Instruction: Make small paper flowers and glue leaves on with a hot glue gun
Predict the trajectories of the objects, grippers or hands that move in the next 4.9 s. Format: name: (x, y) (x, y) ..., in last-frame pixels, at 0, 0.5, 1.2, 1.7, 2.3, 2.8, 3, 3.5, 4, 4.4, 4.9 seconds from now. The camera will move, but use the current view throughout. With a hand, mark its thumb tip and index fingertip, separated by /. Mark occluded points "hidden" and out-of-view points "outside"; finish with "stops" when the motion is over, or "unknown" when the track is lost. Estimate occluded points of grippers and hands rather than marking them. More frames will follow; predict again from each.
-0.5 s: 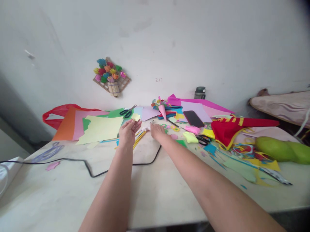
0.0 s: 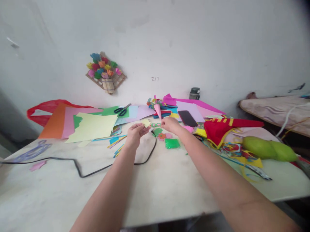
pale yellow paper flower: (146, 123) (153, 128) (155, 128) stops
left hand: (145, 125)/(143, 125) (153, 130)/(150, 129) (154, 130)/(153, 129) (154, 130)/(154, 130) (154, 130)/(155, 130) (153, 130)/(153, 130) (153, 129)/(153, 130) (155, 131)/(154, 130) stops
right hand: (161, 126)/(161, 126) (161, 135)/(161, 135) (159, 125)/(158, 124) (156, 125)/(154, 126) (156, 126)/(154, 126) (156, 126)/(156, 127) (157, 124)/(156, 125) (158, 124)/(160, 128) (157, 127)/(159, 128) stops

